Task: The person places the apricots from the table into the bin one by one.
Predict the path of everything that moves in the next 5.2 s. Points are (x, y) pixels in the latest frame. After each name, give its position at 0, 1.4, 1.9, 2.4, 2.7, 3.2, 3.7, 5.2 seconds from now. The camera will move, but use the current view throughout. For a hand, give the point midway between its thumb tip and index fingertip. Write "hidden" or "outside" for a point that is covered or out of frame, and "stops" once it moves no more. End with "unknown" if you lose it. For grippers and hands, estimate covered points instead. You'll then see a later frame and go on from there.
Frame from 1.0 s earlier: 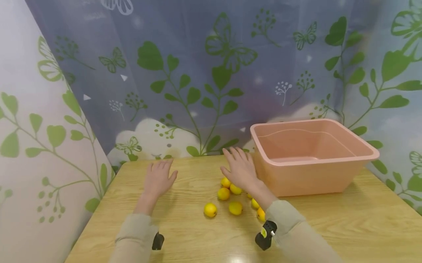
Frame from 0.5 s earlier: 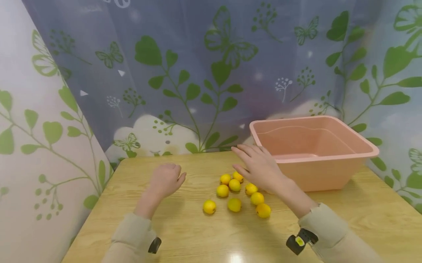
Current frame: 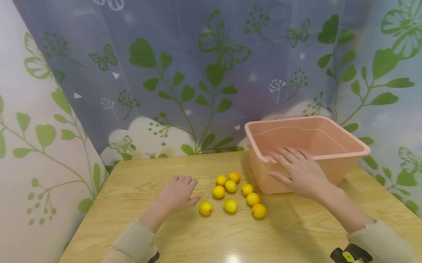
yellow apricot: (205, 208) (205, 208) (210, 207) (214, 196) (219, 186) (233, 169) (243, 159) hidden
left hand: (198, 188) (208, 205) (209, 202) (213, 193) (219, 184) (230, 169) (239, 158) (271, 140)
right hand: (268, 162) (292, 169) stops

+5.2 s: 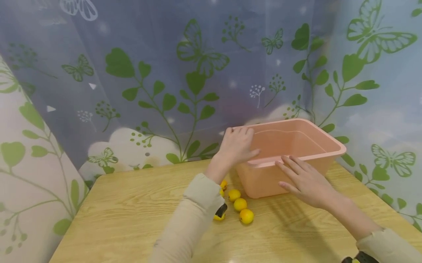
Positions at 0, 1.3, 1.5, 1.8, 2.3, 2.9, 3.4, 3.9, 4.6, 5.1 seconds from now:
yellow apricot: (205, 200) (205, 200) (205, 200) (205, 200) (205, 200) (205, 199) (203, 198) (203, 190) (206, 172) (215, 166)
left hand: (253, 143) (207, 179) (204, 185) (202, 190) (205, 197) (206, 198) (205, 195) (204, 188) (207, 172) (216, 166)

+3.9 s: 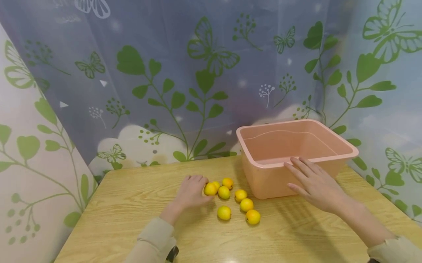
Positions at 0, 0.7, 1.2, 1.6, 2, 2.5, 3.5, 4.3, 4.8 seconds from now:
yellow apricot: (210, 189) (213, 171) (223, 166) (231, 160) (247, 154) (261, 145) hidden (287, 159) hidden
left hand: (211, 188) (215, 171) (224, 166) (231, 160) (245, 155) (257, 147) (258, 149) (237, 170) (228, 188)

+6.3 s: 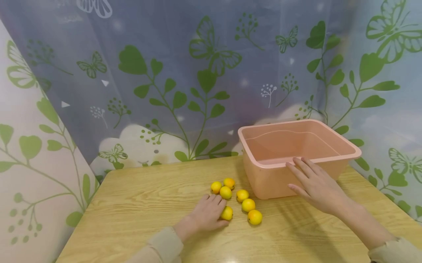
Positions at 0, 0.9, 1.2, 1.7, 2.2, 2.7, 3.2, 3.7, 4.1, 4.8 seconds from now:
yellow apricot: (226, 213) (226, 209) (227, 207) (227, 200) (228, 185) (233, 172) (242, 162) (250, 153) (258, 148) (268, 145)
left hand: (226, 209) (225, 207) (226, 204) (225, 198) (226, 184) (231, 171) (238, 161) (245, 153) (253, 148) (263, 145)

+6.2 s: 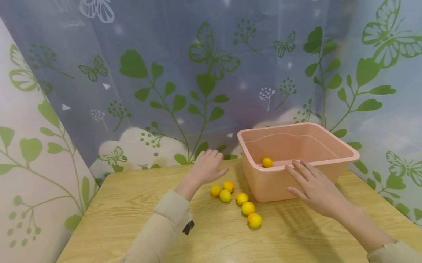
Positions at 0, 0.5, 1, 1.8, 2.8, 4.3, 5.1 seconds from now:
yellow apricot: (216, 190) (216, 190) (216, 190) (217, 191) (217, 186) (242, 160) (258, 155)
left hand: (223, 164) (216, 177) (217, 185) (216, 188) (216, 185) (240, 160) (254, 157)

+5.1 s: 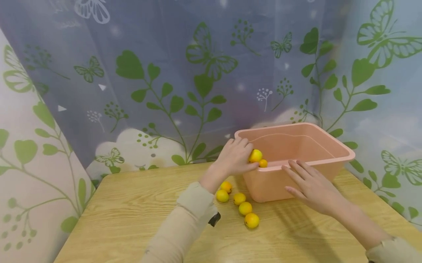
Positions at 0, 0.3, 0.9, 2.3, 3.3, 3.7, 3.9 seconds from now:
left hand: (252, 157) (255, 154) (259, 150) (223, 184) (222, 192) stops

